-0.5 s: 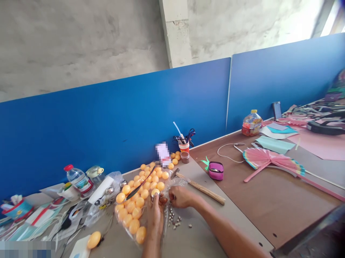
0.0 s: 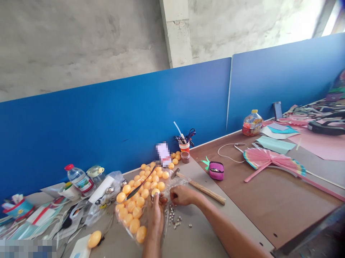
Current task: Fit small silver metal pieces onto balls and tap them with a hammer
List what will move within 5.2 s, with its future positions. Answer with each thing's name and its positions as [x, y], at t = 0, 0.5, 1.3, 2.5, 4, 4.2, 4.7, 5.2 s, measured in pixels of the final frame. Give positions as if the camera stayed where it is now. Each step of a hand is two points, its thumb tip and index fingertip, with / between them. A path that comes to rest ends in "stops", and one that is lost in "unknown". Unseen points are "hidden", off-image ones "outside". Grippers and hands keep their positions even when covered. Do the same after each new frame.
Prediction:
left hand: [157, 191]/[156, 188] [158, 191]/[162, 189] [160, 192]/[163, 191] [162, 193]/[161, 188] [157, 190]/[160, 190] [157, 190]/[160, 191] [157, 191]/[161, 192] [159, 191]/[163, 190]
right hand: [176, 203]/[173, 202] [167, 192]/[168, 190] [163, 195]/[165, 195] [162, 195]/[166, 194] [181, 202]/[178, 204] [181, 205]/[178, 205] [178, 203]/[175, 205] [165, 195]/[166, 193]

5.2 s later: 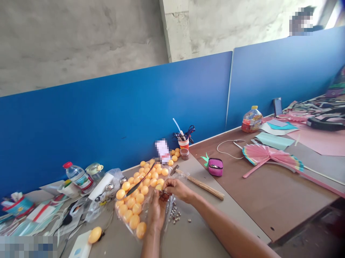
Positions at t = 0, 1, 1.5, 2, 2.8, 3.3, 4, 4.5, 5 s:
right hand: [164, 192]/[165, 190] [164, 193]/[165, 192] [163, 194]/[165, 192] [162, 193]/[166, 192] [180, 202]/[179, 202] [177, 205]/[176, 208] [170, 190]/[171, 188] [165, 187]/[168, 186] [165, 191]/[166, 188]

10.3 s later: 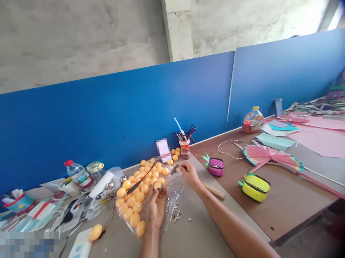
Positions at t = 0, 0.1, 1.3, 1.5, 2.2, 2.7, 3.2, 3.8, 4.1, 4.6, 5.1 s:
orange ball with silver studs: [158, 186] [158, 187] [153, 190] [152, 190] [152, 189] [155, 189] [155, 191] [155, 191] stops
wooden-handled hammer: [198, 182] [198, 182] [177, 185] [176, 186] [178, 183] [192, 177] [199, 180] stops
left hand: [159, 189]/[156, 185] [160, 189]/[157, 184] [147, 188]/[152, 192] [147, 188]/[151, 193] [150, 188]/[153, 190] [152, 188]/[151, 183] stops
right hand: [180, 167]/[179, 169] [187, 169]/[185, 168] [173, 184]/[171, 189] [173, 184]/[172, 190] [174, 183]/[174, 187] [181, 171]/[180, 173] [189, 174]/[188, 174] [176, 186]/[176, 190] [175, 186]/[173, 187] [180, 212]/[178, 210] [173, 198]/[174, 202]

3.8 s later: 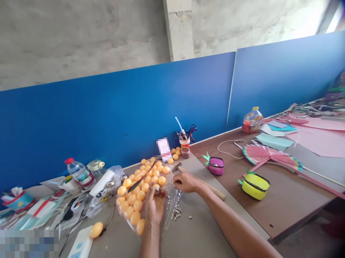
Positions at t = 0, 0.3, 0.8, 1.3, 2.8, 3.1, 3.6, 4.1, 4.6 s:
right hand: [177, 185]/[177, 188] [176, 184]/[174, 186] [180, 210]/[178, 208] [174, 196]/[174, 201] [164, 202]/[163, 195] [166, 202]/[165, 201] [170, 198]/[166, 200] [167, 183]/[165, 182] [164, 188]/[165, 188]

